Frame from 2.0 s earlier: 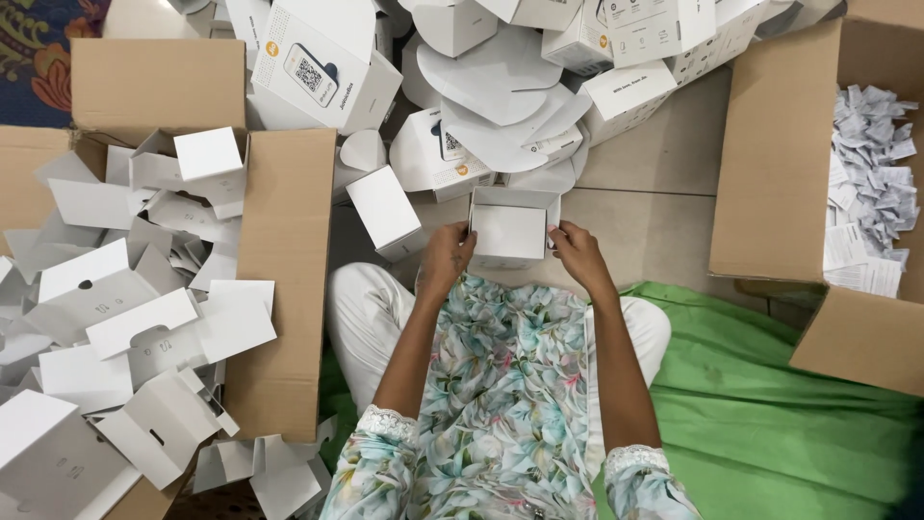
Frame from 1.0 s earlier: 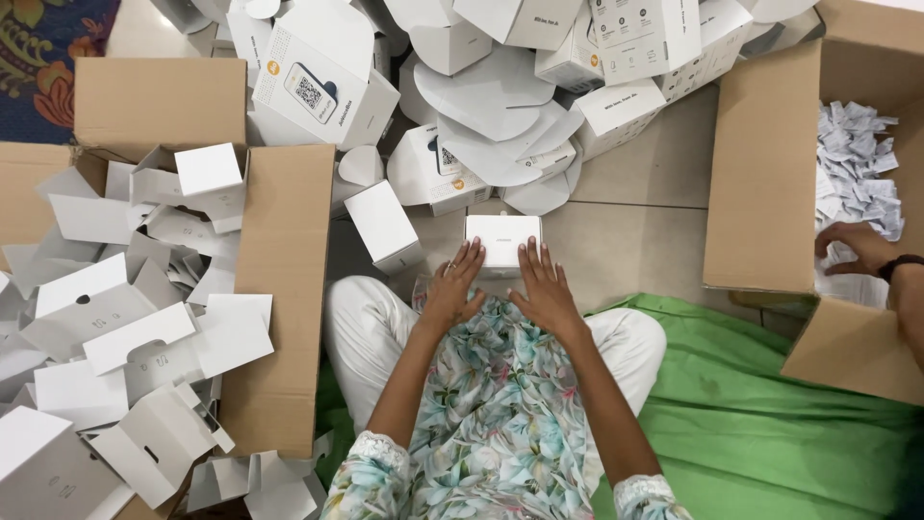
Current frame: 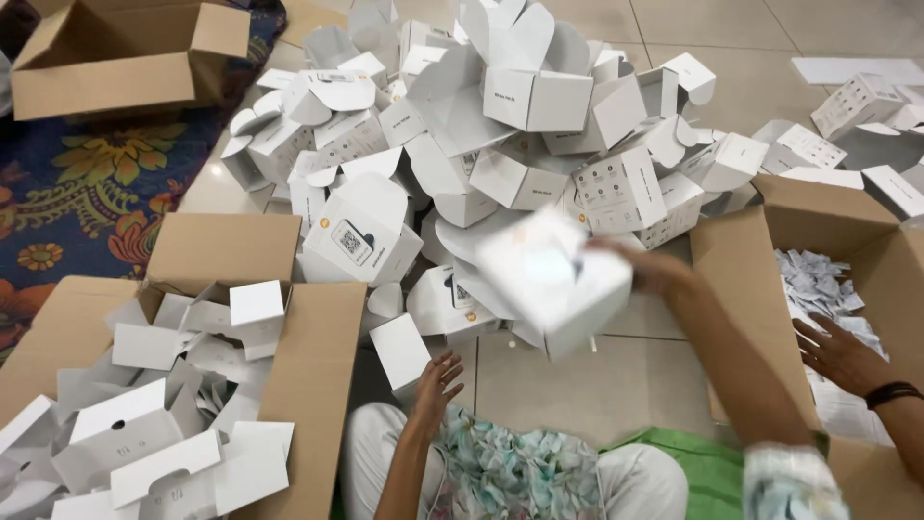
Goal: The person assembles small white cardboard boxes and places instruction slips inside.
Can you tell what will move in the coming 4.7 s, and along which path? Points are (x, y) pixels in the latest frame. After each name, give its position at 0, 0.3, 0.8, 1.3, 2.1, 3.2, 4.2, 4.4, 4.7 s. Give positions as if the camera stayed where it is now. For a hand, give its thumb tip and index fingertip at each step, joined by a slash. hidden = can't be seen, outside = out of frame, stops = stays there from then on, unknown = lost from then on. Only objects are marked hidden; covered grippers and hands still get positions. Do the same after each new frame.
white box with rounded lid flaps: (513, 252) (513, 252) (513, 252) (513, 252) (524, 234) (595, 211) (494, 375) (490, 353) (496, 320)
white box printed with icons: hidden hidden hidden (533, 303) (512, 300) (529, 305) (537, 283) (537, 283) hidden
left hand: (441, 362)/(450, 352) (475, 344)/(481, 330) (491, 343)/(498, 336) (480, 301)/(478, 312) (534, 329)/(535, 319) (535, 352)/(517, 317) (474, 337)/(482, 320) (501, 289)/(510, 280) (491, 309)/(501, 289)
right hand: (588, 244)/(587, 238) outside/(654, 13) (579, 327)/(563, 331) (538, 315)/(530, 328) (573, 261)/(574, 264) (672, 233)/(648, 216) (539, 394)/(544, 341) (530, 364)/(526, 344) (520, 361)/(524, 351)

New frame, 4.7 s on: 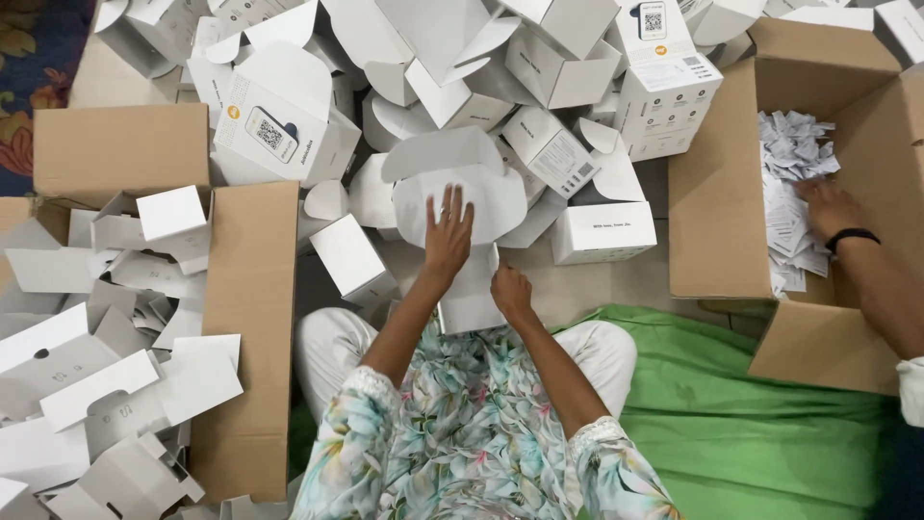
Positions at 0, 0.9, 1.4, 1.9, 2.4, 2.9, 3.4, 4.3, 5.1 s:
white box with rounded lid flaps: (462, 246) (465, 225) stops
QR code card: hidden hidden hidden (777, 236) (831, 256) (660, 268) (564, 273) (572, 281) (575, 288)
printed instruction slip: hidden hidden hidden hidden hidden hidden (788, 245) (815, 200) hidden
left hand: (459, 227)/(467, 203) (514, 291)/(528, 264) (569, 370)/(574, 344) (563, 370)/(563, 348) (577, 357)/(576, 340) (634, 265)/(634, 273) (547, 270)/(548, 277) (554, 277)/(555, 285) (557, 284)/(558, 291)
right hand: (497, 274)/(502, 263) (581, 240)/(577, 258) (792, 265)/(796, 257) (781, 246)/(794, 256) (845, 266)/(864, 259) (768, 252)/(767, 247) (732, 248)/(765, 253) (796, 214)/(819, 211) (753, 255)/(763, 244)

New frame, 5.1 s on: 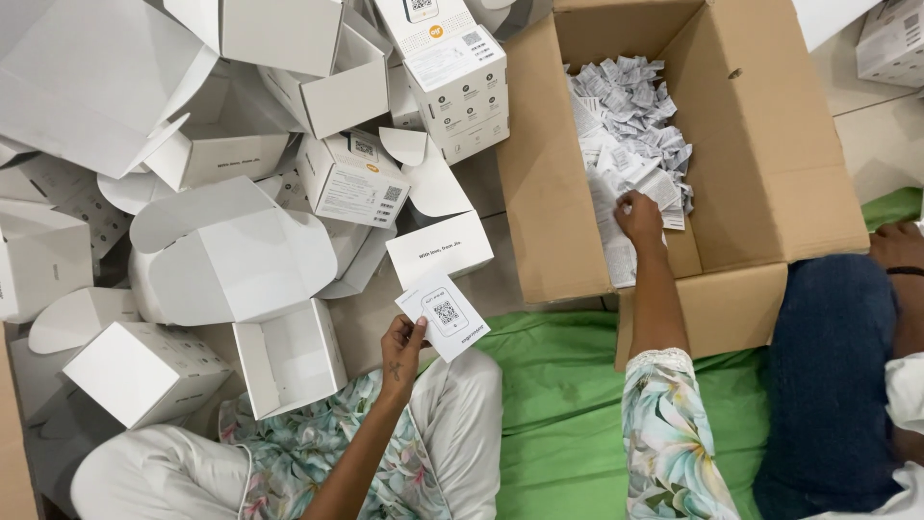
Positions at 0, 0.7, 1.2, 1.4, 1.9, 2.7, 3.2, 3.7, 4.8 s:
QR code card: (443, 315) (459, 304) (446, 306) (450, 304) (449, 312) (450, 312) (449, 310) (475, 312) (568, 315)
Jio logo leaflet: hidden hidden hidden hidden hidden hidden hidden (639, 229) (609, 270)
QR code slip: (653, 192) (672, 163) (655, 206) stops
left hand: (422, 318)/(428, 323) (437, 308)/(443, 308) (425, 311)/(431, 312) (427, 310)/(434, 312) (429, 315)/(436, 315) (429, 313)/(435, 316) (427, 314)/(434, 316) (449, 312)/(448, 298) (526, 273)/(551, 286)
right hand: (614, 213)/(620, 200) (685, 187)/(691, 186) (594, 223)/(617, 195) (613, 204)/(626, 194) (648, 188)/(672, 167) (616, 260)/(606, 240) (613, 266)/(617, 251) (658, 246)/(672, 250) (628, 288)/(631, 294)

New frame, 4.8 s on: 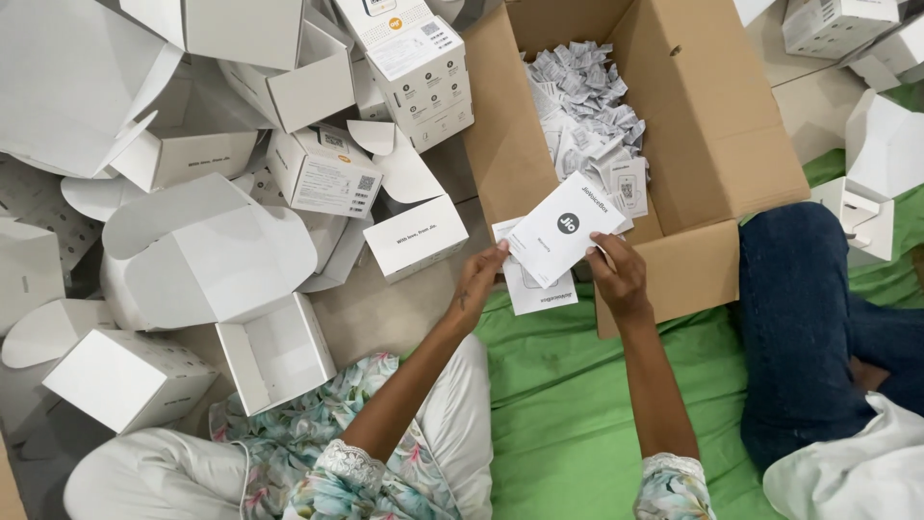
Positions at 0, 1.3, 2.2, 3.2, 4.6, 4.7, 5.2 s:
QR code card: (537, 282) (350, 323) hidden hidden hidden hidden hidden
Jio logo leaflet: (566, 227) (342, 309) (277, 346) stops
left hand: (494, 245)/(520, 256) (334, 317)/(313, 304) (266, 329)/(256, 303) (408, 337)/(408, 321) outside outside outside
right hand: (590, 248)/(592, 252) (353, 314)/(356, 287) (358, 283)/(354, 272) (551, 154)/(555, 146) (87, 465)/(37, 454) (67, 511)/(3, 502) (95, 463)/(67, 448)

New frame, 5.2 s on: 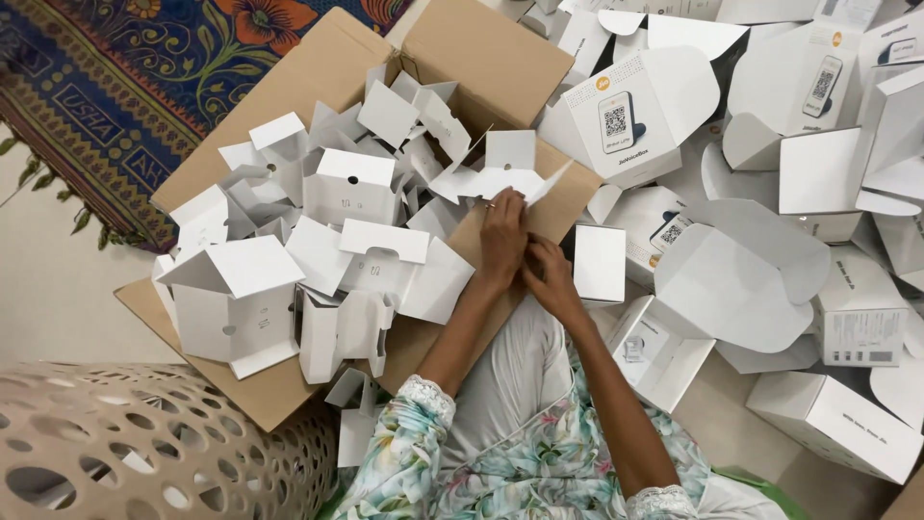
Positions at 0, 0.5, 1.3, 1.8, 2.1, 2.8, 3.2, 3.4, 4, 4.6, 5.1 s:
white cardboard insert: (505, 170) (421, 73) (490, 148) stops
white folded cardboard insert: hidden hidden (445, 166) (428, 152) (431, 141) (437, 98) (414, 100) (414, 100) (414, 100) (414, 100) hidden
white cardboard insert with round hole: (351, 189) (351, 189) (351, 189) (351, 189) (351, 189) (351, 189) (353, 190) (338, 169) (318, 135) (364, 160) (364, 160)
white notched cardboard insert: (378, 257) (378, 257) (378, 257) (378, 257) (378, 257) (378, 257) (378, 257) (378, 257) (452, 210) (486, 134) (466, 115)
left hand: (520, 204)/(516, 195) (414, 48)/(410, 56) (430, 146)/(426, 138) (428, 193)/(430, 183) (421, 168)/(423, 157) (364, 115)/(352, 79) (358, 171)/(337, 137) (353, 137)/(334, 105) (316, 83)/(298, 58) (354, 224)/(360, 208) (385, 183)/(386, 170)
right hand: (522, 267)/(524, 244) (524, 253)/(523, 236) (529, 250)/(528, 235) (528, 254)/(526, 240) (529, 250)/(527, 236) (535, 249)/(534, 234) (494, 243)/(500, 223) (437, 275)/(464, 224) (487, 246)/(517, 197) (516, 201)/(544, 178) (529, 232)/(539, 212)

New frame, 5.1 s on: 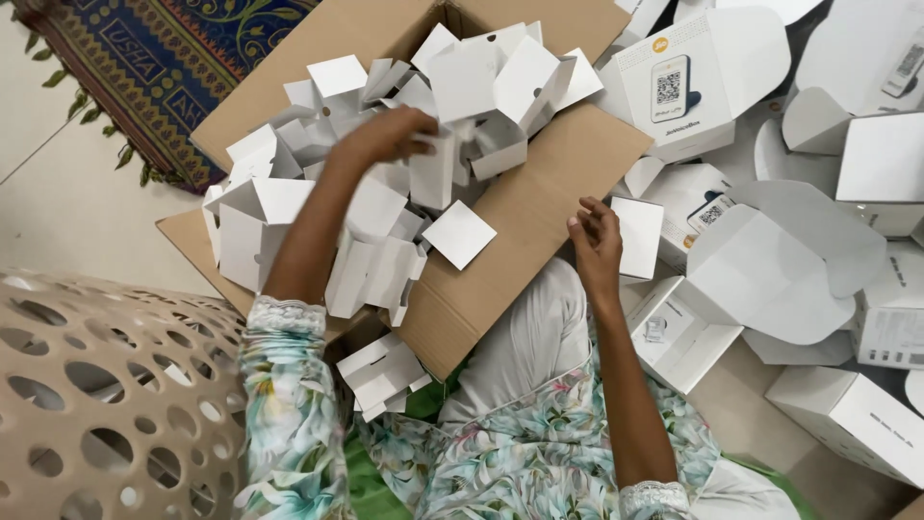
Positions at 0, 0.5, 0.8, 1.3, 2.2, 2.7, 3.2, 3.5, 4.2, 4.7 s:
white notched cardboard insert: (523, 79) (523, 79) (523, 79) (523, 79) (523, 79) (523, 79) (523, 79) (523, 79) (639, 157) (836, 314)
white slotted cardboard insert: (436, 163) (458, 145) (645, 271) (712, 354) (693, 333) (698, 333) (705, 343) stops
white cardboard insert with square flap: (459, 234) (459, 234) (459, 234) (459, 234) (459, 234) (459, 234) (484, 236) (470, 219) (478, 244) (478, 244)
left hand: (433, 153)/(436, 139) (480, 63)/(472, 94) (671, 236)/(690, 234) (676, 315)/(674, 312) (660, 321)/(657, 319) (658, 328)/(673, 310) (511, 245)/(476, 207) (489, 209)/(466, 196) (602, 193)/(596, 179) (727, 292)/(753, 257)
right hand: (572, 220)/(585, 201) (603, 239)/(611, 218) (659, 324)/(698, 283) (714, 401)/(726, 389) (697, 362)/(699, 360) (702, 338)/(709, 335) (587, 272)/(590, 261) (590, 272)/(593, 261) (675, 248)/(656, 238) (857, 312)/(877, 274)

